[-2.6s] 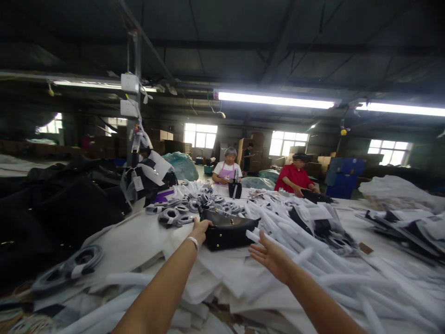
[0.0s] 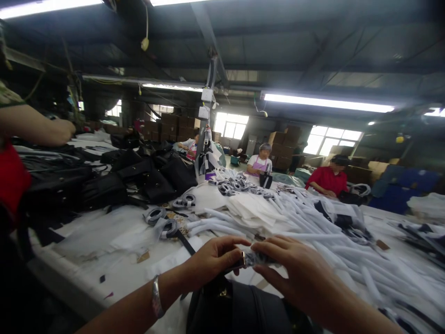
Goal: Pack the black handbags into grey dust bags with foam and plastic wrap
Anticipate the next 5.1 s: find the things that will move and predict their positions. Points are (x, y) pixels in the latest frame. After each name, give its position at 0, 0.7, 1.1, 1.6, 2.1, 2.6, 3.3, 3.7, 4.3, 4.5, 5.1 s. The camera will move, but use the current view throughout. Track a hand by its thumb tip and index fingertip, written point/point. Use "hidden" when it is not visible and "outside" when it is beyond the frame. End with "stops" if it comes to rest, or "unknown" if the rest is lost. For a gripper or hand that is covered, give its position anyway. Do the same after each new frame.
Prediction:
black handbag: (243, 308) (236, 307) (232, 307) (227, 309) (224, 305) (237, 302) (244, 305) (244, 318) (245, 316) (247, 321) outside
clear plastic handle wrap: (256, 257) (254, 257) (256, 259) (256, 259) (252, 251) (248, 250) (245, 258) (240, 251) (239, 244) (240, 246) (241, 259)
left hand: (245, 251)/(252, 244) (246, 268)/(257, 248) (244, 267)/(252, 256) (245, 273)/(253, 246) (239, 257)/(242, 247) (243, 260)/(247, 247) (229, 265)/(238, 260) (226, 254)/(229, 252) (233, 252)/(230, 243) (234, 251)/(235, 249) (236, 262)/(237, 265)
right hand: (258, 266)/(250, 251) (263, 255)/(260, 252) (258, 266)/(248, 242) (252, 255)/(248, 256) (262, 265)/(251, 241) (262, 256)/(248, 245) (257, 258)/(241, 243) (248, 255)/(239, 247) (248, 249)/(238, 241) (247, 247)/(237, 241) (251, 256)/(238, 247)

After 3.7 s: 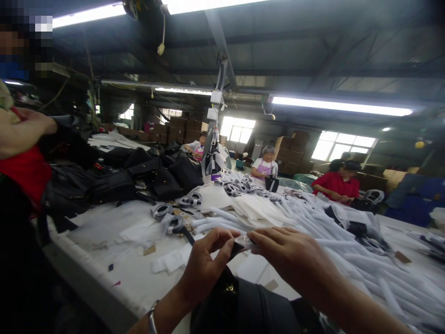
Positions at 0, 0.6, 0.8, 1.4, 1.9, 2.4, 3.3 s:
black handbag: (254, 309) (254, 307) (256, 311) outside (259, 330) (266, 329) outside
clear plastic handle wrap: (249, 243) (248, 236) (249, 238) (250, 250) (248, 242) (273, 243) (274, 253)
left hand: (235, 244)/(238, 243) (242, 243)/(239, 235) (243, 242)/(244, 240) (245, 251)/(246, 256) (215, 247)/(217, 241) (233, 258)/(241, 251) (232, 244)/(231, 242)
right hand: (257, 247)/(247, 239) (257, 242)/(247, 234) (256, 240)/(246, 233) (260, 249)/(247, 239) (265, 251)/(253, 232) (283, 253)/(277, 220) (318, 320)/(319, 290)

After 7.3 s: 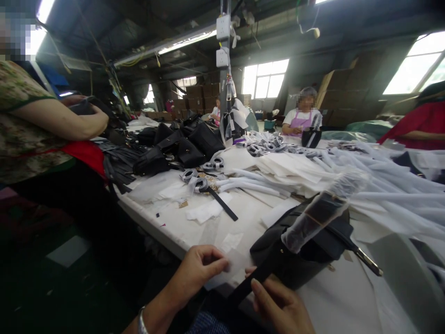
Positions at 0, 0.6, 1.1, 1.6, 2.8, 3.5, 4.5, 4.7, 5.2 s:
black handbag: (305, 243) (298, 239) (297, 240) (300, 243) (295, 238) stops
clear plastic handle wrap: (323, 210) (325, 207) (326, 208) (322, 210) (314, 210) (313, 209) stops
small translucent wrap sheet: (231, 267) (213, 291) (215, 296) (238, 288) (257, 263) (261, 266) (264, 262) (266, 261) (263, 263)
left hand: (232, 261)/(229, 266) (215, 294)/(212, 273) (215, 299)/(214, 274) (246, 272)/(243, 261) (257, 258)/(258, 260) (256, 264)/(261, 264) (261, 259)/(264, 268) (259, 266)/(269, 266) (259, 273)/(266, 276)
right hand: (252, 280)/(249, 299) (247, 275)/(249, 299) (246, 273)/(243, 282) (262, 275)/(259, 300) (266, 258)/(264, 278) (265, 258)/(267, 281) (264, 254)/(268, 284) (266, 254)/(267, 282) (264, 258)/(262, 282)

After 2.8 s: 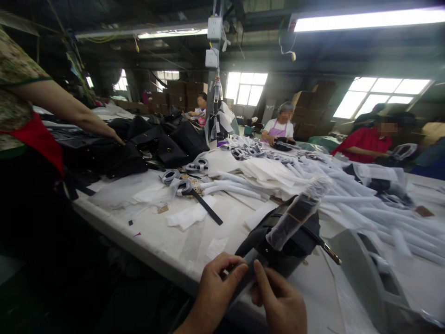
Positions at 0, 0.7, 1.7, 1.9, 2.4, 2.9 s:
small translucent wrap sheet: (246, 269) (251, 271) (254, 267) (255, 266) (253, 268) (247, 275)
left hand: (247, 264)/(246, 265) (246, 270)/(251, 270) (251, 264)/(253, 273) (249, 272)/(259, 271) (250, 281)/(257, 282) (245, 265)/(250, 269)

